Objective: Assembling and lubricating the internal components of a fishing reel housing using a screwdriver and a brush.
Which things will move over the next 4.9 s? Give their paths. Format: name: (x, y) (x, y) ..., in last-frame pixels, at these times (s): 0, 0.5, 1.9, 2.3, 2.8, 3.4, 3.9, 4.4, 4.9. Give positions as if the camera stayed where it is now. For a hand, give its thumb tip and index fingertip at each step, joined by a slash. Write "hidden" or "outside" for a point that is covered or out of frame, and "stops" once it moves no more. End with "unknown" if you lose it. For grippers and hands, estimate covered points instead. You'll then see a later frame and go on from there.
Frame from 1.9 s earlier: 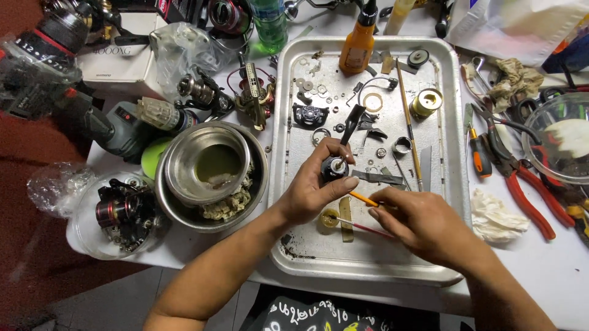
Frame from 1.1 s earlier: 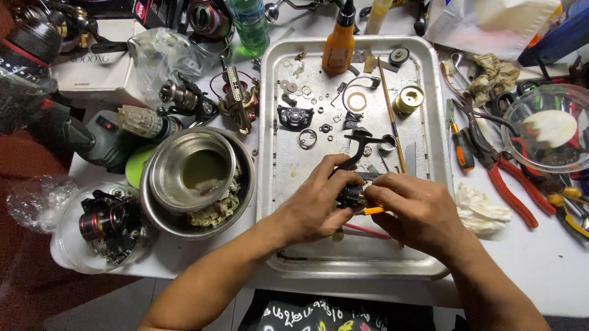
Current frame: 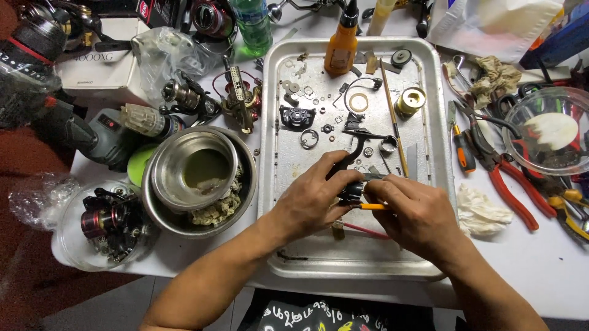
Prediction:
black fishing reel housing: (351, 190) (350, 190) (355, 189) (355, 189) (355, 190) (356, 189) (356, 189) (321, 160) (315, 158)
yellow screwdriver with orange shaft: (383, 207) (382, 212) (389, 208) (389, 207) (389, 207) (388, 209) (390, 206) (490, 148) (492, 142)
left hand: (354, 202)/(360, 177) (351, 197)/(359, 173) (355, 194)/(365, 180) (355, 193)/(364, 180) (357, 193)/(365, 177) (355, 193)/(364, 178) (356, 194)/(366, 179) (323, 151)/(337, 150) (312, 145)/(328, 146)
right hand: (373, 202)/(365, 190) (371, 199)/(364, 190) (371, 207)/(367, 194) (372, 204)/(367, 194) (370, 207)/(365, 191) (374, 205)/(368, 194) (372, 203)/(368, 195) (477, 164)/(487, 141) (493, 162)/(507, 142)

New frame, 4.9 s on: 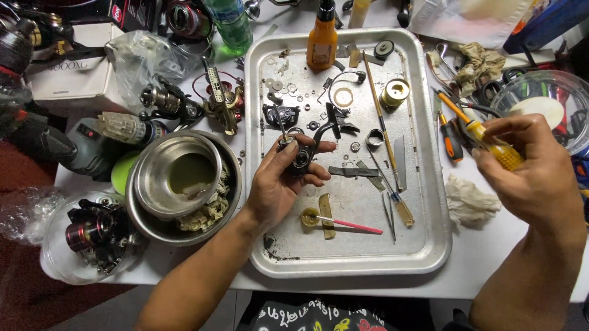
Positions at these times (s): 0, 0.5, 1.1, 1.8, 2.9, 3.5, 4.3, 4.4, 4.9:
yellow screwdriver with orange shaft: (476, 131) (478, 137) (471, 131) (412, 163) (411, 170) (406, 179) (395, 181) (396, 181) (406, 184)
left hand: (293, 144)/(310, 144) (296, 145)/(313, 145) (315, 163)/(314, 148) (330, 179)/(320, 155) (329, 181)/(319, 156) (324, 176)/(316, 152) (317, 169)/(307, 148) stops
right hand: (478, 151)/(491, 130) (488, 122)/(523, 101) (472, 122)/(501, 104) (445, 161)/(464, 136) (444, 171)/(464, 145) (429, 189)/(452, 170) (412, 197)/(433, 175) (415, 193)/(439, 177) (436, 198)/(459, 177)

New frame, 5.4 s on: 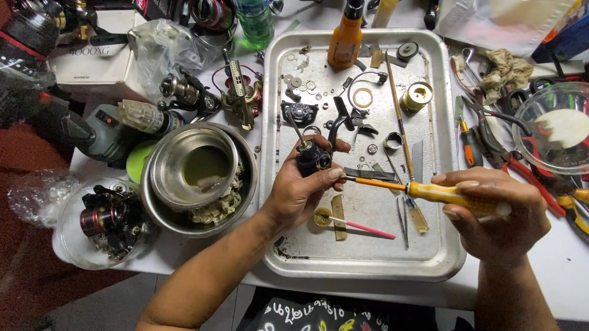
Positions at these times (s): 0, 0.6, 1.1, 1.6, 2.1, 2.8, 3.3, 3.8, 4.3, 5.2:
black fishing reel housing: (313, 158) (308, 159) (304, 158) (306, 158) (308, 160) (317, 164) (323, 169) (318, 167) (316, 167) (310, 166)
yellow screwdriver with orange shaft: (424, 191) (414, 189) (406, 187) (409, 184) (416, 184) (412, 189) (410, 189) (411, 192) (407, 192) (399, 189)
left hand: (336, 173)/(328, 146) (334, 166)/(322, 148) (330, 163)/(317, 145) (331, 162)/(318, 144) (327, 170)/(321, 148) (324, 182)/(334, 148) (333, 186)/(341, 156) (328, 186)/(336, 161) (328, 184)/(334, 160) (331, 182)/(326, 157)
right hand: (451, 207)/(475, 188) (431, 203)/(453, 189) (419, 200)/(443, 187) (422, 200)/(445, 184) (433, 198)/(459, 182) (427, 207)/(456, 194) (421, 205)/(449, 193) (425, 211)/(455, 194) (423, 210)/(452, 195) (414, 213)/(439, 188)

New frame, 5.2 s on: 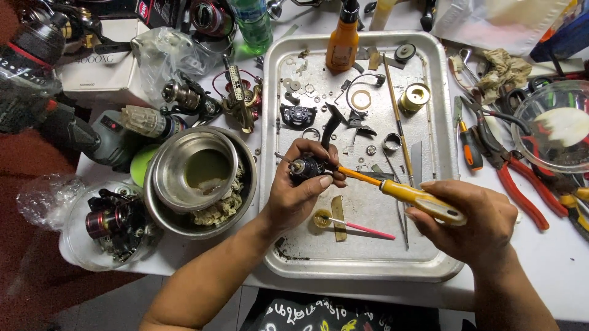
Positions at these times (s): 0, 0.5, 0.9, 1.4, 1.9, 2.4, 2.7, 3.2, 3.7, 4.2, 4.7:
black fishing reel housing: (307, 167) (302, 164) (301, 167) (299, 163) (304, 168) (303, 165) (305, 172) (307, 173) (307, 177) (326, 191) (326, 192)
yellow screwdriver with orange shaft: (396, 189) (392, 185) (386, 187) (377, 184) (388, 174) (409, 173) (411, 177) (411, 177) (412, 180) (429, 187) (432, 191)
left hand: (328, 183)/(323, 158) (321, 178)/(317, 154) (323, 175)/(316, 156) (321, 170)/(313, 151) (326, 178)/(323, 155) (327, 169)/(327, 158) (331, 175)/(332, 170) (335, 179)/(336, 170) (335, 180)/(337, 176) (350, 198)/(351, 192) (349, 201)/(351, 196)
right hand: (412, 213)/(435, 188) (411, 207)/(431, 186) (411, 210)/(426, 196) (381, 219)/(403, 185) (406, 179)/(400, 161) (422, 184)/(418, 160) (420, 185)/(414, 162) (421, 186)/(414, 164) (425, 185)/(415, 166) (458, 173)/(432, 171) (452, 203)/(472, 174)

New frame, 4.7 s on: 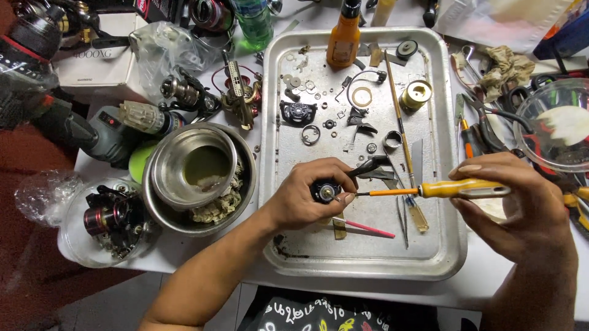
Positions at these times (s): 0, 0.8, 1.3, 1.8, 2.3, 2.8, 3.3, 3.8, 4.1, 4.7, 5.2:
black fishing reel housing: (327, 189) (316, 177) (302, 161) (301, 161) (298, 162) (298, 162) (304, 169) (309, 171) stops
yellow screwdriver with orange shaft: (433, 189) (439, 200) (361, 231) (340, 231) (341, 228) (353, 229) (426, 204) (414, 189) (408, 192) (405, 192) (400, 188)
left hand: (349, 199)/(352, 193) (341, 185)/(346, 182) (328, 161)/(328, 159) (325, 159)/(327, 156) (324, 161)/(326, 157) (323, 161)/(325, 157) (302, 146)/(328, 154) (300, 156)/(335, 143) (303, 155)/(337, 143) (305, 158)/(336, 145) (309, 163)/(333, 156)
right hand: (453, 201)/(474, 172) (464, 207)/(502, 162) (364, 246)/(366, 218) (341, 247)/(342, 223) (346, 245)/(345, 216) (357, 245)/(359, 215) (442, 207)/(498, 181) (429, 201)/(485, 182) (422, 201)/(475, 182) (419, 199)/(466, 186) (412, 202)/(452, 191)

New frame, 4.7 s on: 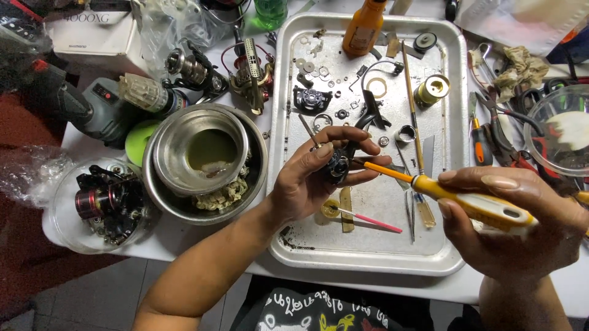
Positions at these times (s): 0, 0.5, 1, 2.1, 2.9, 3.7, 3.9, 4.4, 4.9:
black fishing reel housing: (335, 165) (332, 162) (327, 159) (321, 161) (322, 160) (321, 159) (321, 157) (320, 158) (324, 162)
yellow screwdriver with orange shaft: (434, 189) (428, 185) (427, 186) (427, 188) (423, 188) (416, 185) (415, 181) (414, 180) (412, 186)
left hand: (330, 149)/(362, 137) (332, 154)/(357, 148) (341, 161)/(355, 155) (350, 178)/(348, 161) (348, 175)/(351, 155) (347, 170)/(352, 152) (346, 170)/(351, 152) (346, 169)/(354, 153) (345, 173)/(362, 152)
right hand: (446, 197)/(505, 187) (439, 200)/(488, 191) (442, 204)/(477, 195) (439, 215)/(491, 202) (432, 214)/(477, 192) (437, 212)/(459, 185) (431, 214)/(471, 179) (434, 206)/(454, 181) (410, 202)/(430, 186)

